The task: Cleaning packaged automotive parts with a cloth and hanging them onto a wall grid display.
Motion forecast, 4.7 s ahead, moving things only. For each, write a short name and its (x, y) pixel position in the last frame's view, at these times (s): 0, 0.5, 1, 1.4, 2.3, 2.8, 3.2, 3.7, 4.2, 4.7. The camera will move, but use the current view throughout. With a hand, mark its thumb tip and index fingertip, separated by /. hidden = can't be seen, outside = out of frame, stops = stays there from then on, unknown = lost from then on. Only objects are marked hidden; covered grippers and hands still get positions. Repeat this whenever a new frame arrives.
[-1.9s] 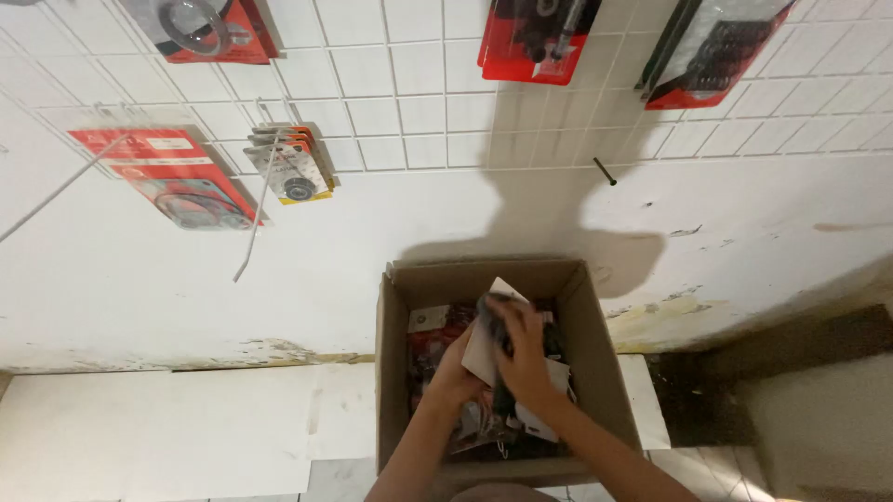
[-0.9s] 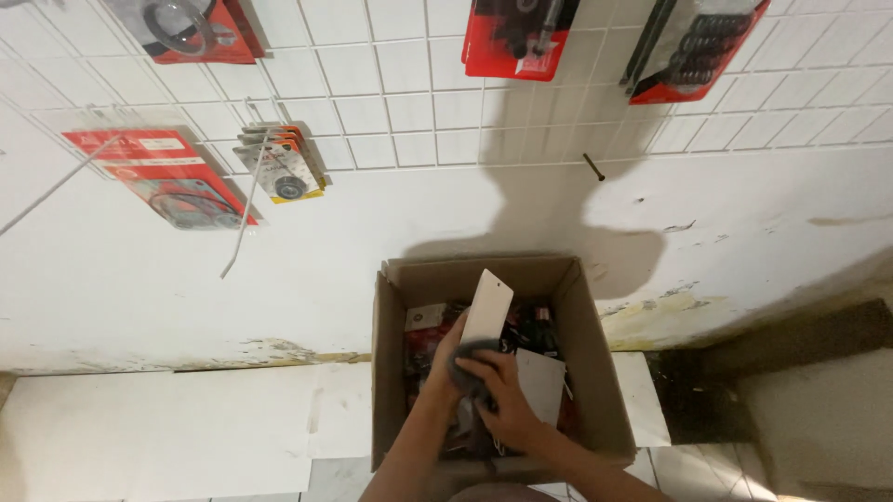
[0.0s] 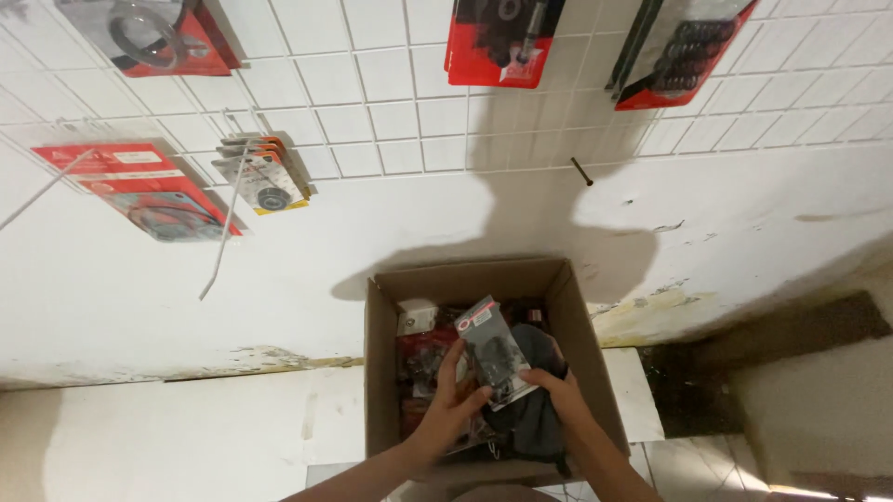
dark grey and yellow cloth: (537, 383) (550, 391) (565, 354) (525, 385) (484, 321) (475, 312) (474, 305) (472, 330) (508, 324) (493, 304)
grey blister pack of black springs: (495, 353) (493, 363) (507, 373) (459, 336) (471, 349) (470, 301) (467, 291) (455, 286) (453, 296) (471, 292)
left hand: (485, 388)/(462, 339) (478, 376)/(473, 361) (486, 386)/(485, 359) (451, 366)/(450, 334) (470, 374)/(460, 330) (452, 315)/(452, 288) (417, 300)/(446, 283) (421, 296)/(440, 267) (448, 293)/(427, 282) (460, 304)/(452, 275)
right hand: (527, 376)/(529, 346) (545, 375)/(540, 378) (558, 355)/(566, 321) (531, 389)/(517, 362) (510, 340)/(484, 312) (498, 334)/(465, 313) (487, 327)/(454, 310) (475, 368)/(456, 342) (515, 346)/(497, 324) (508, 333)/(475, 314)

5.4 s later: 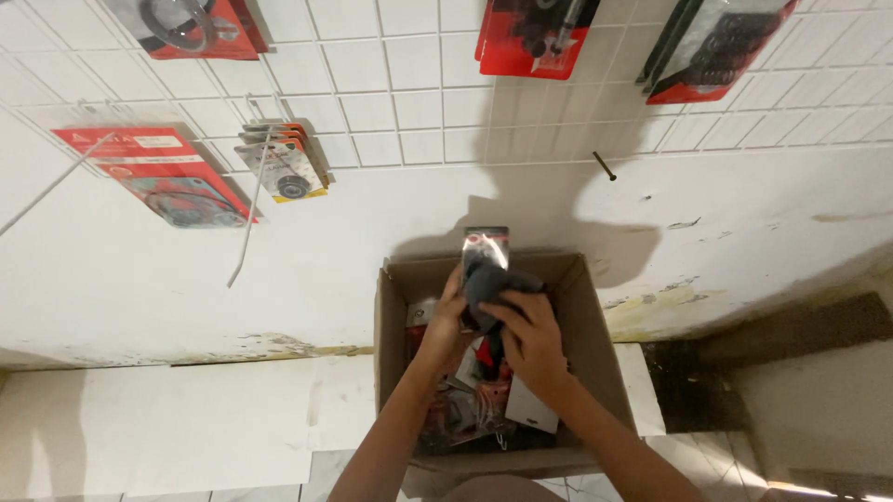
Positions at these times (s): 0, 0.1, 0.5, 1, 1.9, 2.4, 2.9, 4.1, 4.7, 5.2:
dark grey and yellow cloth: (495, 290) (489, 305) (505, 321) (503, 344) hidden hidden hidden (500, 340) (526, 350) (533, 357)
grey blister pack of black springs: (484, 265) (477, 267) (472, 270) (475, 261) (733, 128) (775, 80) (726, 52) (692, 146) stops
left hand: (474, 282)/(469, 254) (464, 281)/(463, 254) (461, 274)/(456, 246) (452, 267)/(462, 243) (674, 146)/(713, 53) (720, 104)/outside (674, 84)/outside (487, 299)/(488, 282) (472, 349)/(468, 339) (467, 346)/(465, 338)
right hand: (513, 316)/(482, 301) (506, 330)/(473, 318) (514, 319)/(511, 294) (518, 305)/(514, 293) (762, 181)/(840, 114) (806, 139)/outside (755, 95)/(818, 23) (531, 290)/(528, 270) (525, 384)/(504, 357) (549, 363)/(536, 345)

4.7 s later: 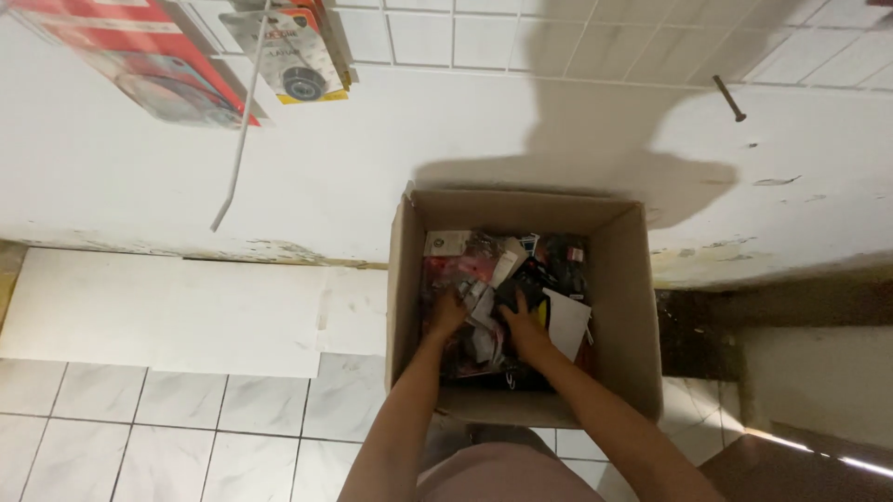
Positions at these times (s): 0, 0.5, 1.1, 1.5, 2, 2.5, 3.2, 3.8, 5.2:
dark grey and yellow cloth: (523, 304) (531, 312) (506, 327) (476, 317) (474, 308) (510, 291) (489, 300) (491, 307) (504, 306)
white and red parts package: hidden (469, 301) (473, 349) (472, 351) (479, 322) (487, 332) stops
left hand: (466, 302)/(462, 292) (461, 298)/(459, 290) (449, 303)/(455, 316) (423, 276)/(464, 297) (450, 278)/(483, 299) (459, 284)/(502, 287) (466, 276)/(501, 287) (478, 256)/(498, 277) (473, 266)/(504, 290)
right hand: (520, 339)/(500, 311) (547, 318)/(534, 299) (500, 308)/(515, 291) (480, 335)/(462, 317) (480, 330)/(457, 304) (521, 306)/(498, 288) (494, 322)/(470, 302) (500, 330)/(473, 317) (509, 335)/(489, 332)

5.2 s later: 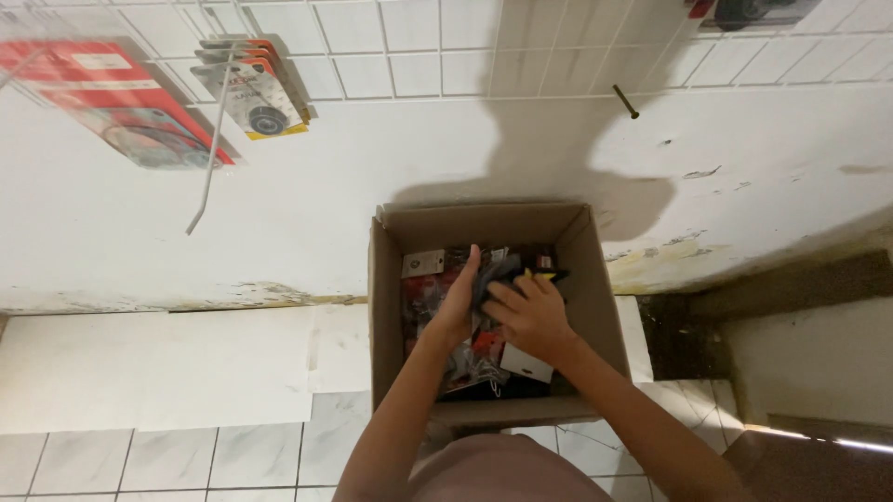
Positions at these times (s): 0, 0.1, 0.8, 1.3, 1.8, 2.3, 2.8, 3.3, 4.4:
dark grey and yellow cloth: (502, 278) (504, 273) (520, 285) (540, 303) (539, 311) (527, 275) (521, 273) (498, 273) (500, 271)
white and red parts package: (487, 307) (488, 306) (463, 271) (472, 281) (486, 276) (488, 286) (487, 281) (495, 283) (489, 294)
left hand: (472, 241)/(504, 266) (470, 239)/(497, 262) (408, 235)/(463, 229) (458, 266)/(471, 248) (471, 267)/(469, 269) (471, 285)/(461, 275) (474, 265)/(465, 258) (478, 286)/(479, 261) (478, 292)/(481, 265)
right hand: (508, 307)/(488, 304) (507, 298)/(487, 294) (522, 301)/(508, 289) (543, 297)/(540, 278) (520, 302)/(536, 285) (518, 265)/(531, 250) (517, 268)/(528, 253) (514, 285)/(496, 254) (511, 276)/(491, 261)

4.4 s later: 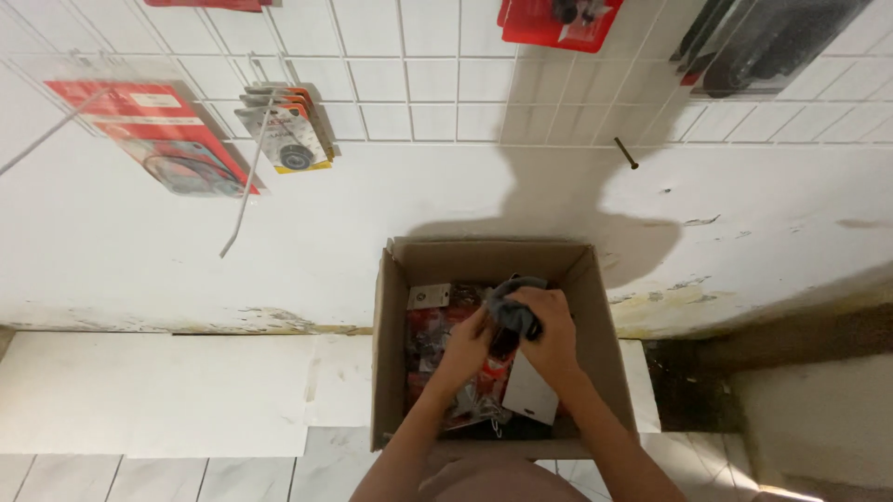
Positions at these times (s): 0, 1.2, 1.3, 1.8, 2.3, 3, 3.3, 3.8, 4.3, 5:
dark grey and yellow cloth: (513, 307) (527, 299) (516, 311) (501, 306) (517, 289) (503, 313) (494, 345) (491, 349) (509, 315) (515, 320)
white and red parts package: (501, 329) (491, 320) (488, 315) (496, 316) (495, 325) (491, 326) (480, 310) (486, 309) (496, 325) (502, 322)
left hand: (490, 326)/(493, 300) (482, 312)/(479, 301) (476, 307)/(481, 295) (491, 313)/(488, 285) (465, 275)/(503, 287) (465, 289)/(504, 295) (443, 284)/(480, 285) (463, 283)/(501, 288) (500, 280)/(500, 299) (504, 295)/(499, 303)
right hand: (523, 312)/(506, 297) (536, 313)/(519, 293) (526, 328)/(507, 304) (510, 314)/(494, 287) (519, 299)/(508, 283) (505, 350)/(493, 331) (460, 403)/(472, 372) (479, 383)/(475, 364) (520, 335)/(499, 300) (527, 331)/(506, 294)

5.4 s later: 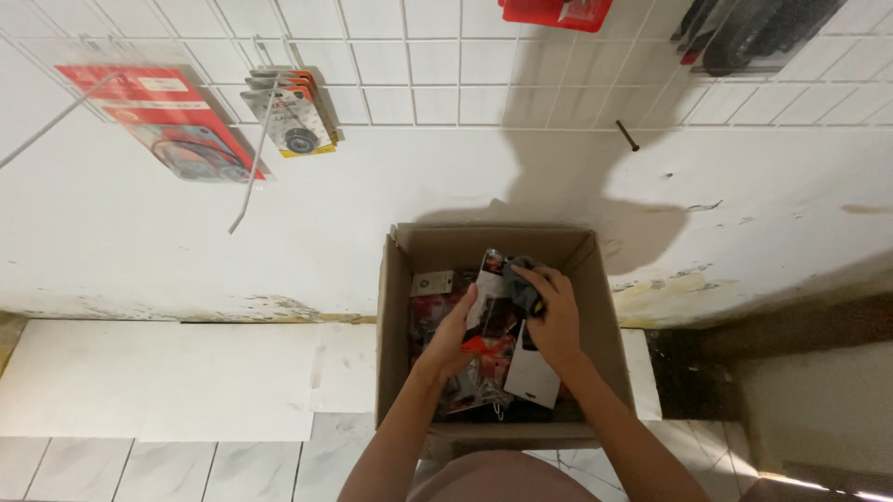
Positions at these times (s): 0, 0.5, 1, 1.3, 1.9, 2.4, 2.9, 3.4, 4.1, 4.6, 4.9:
dark grey and yellow cloth: (523, 289) (508, 295) (495, 352) (499, 301) (494, 308) (510, 295) (500, 305) (498, 314) (541, 284) (518, 319) (521, 323)
white and red parts package: (491, 303) (497, 311) (477, 285) (494, 292) (482, 295) (495, 290) (488, 277) (486, 272) (453, 303) (480, 297) (477, 299)
left hand: (494, 264)/(495, 279) (498, 280)/(490, 295) (447, 279)/(488, 270) (444, 305)/(485, 298) (469, 291)/(479, 270) (479, 278)/(491, 265) (460, 276)/(488, 282) (476, 306)/(482, 303) (466, 288)/(432, 282) (495, 304)/(477, 295) (498, 311)/(477, 294)
right hand: (536, 306)/(512, 266) (519, 308)/(505, 269) (500, 368)/(498, 333) (508, 308)/(498, 278) (496, 321)/(491, 291) (508, 304)/(504, 274) (496, 336)/(514, 294) (512, 299)/(530, 255) (539, 277)/(565, 269) (516, 300)/(534, 282) (525, 301)/(521, 319)

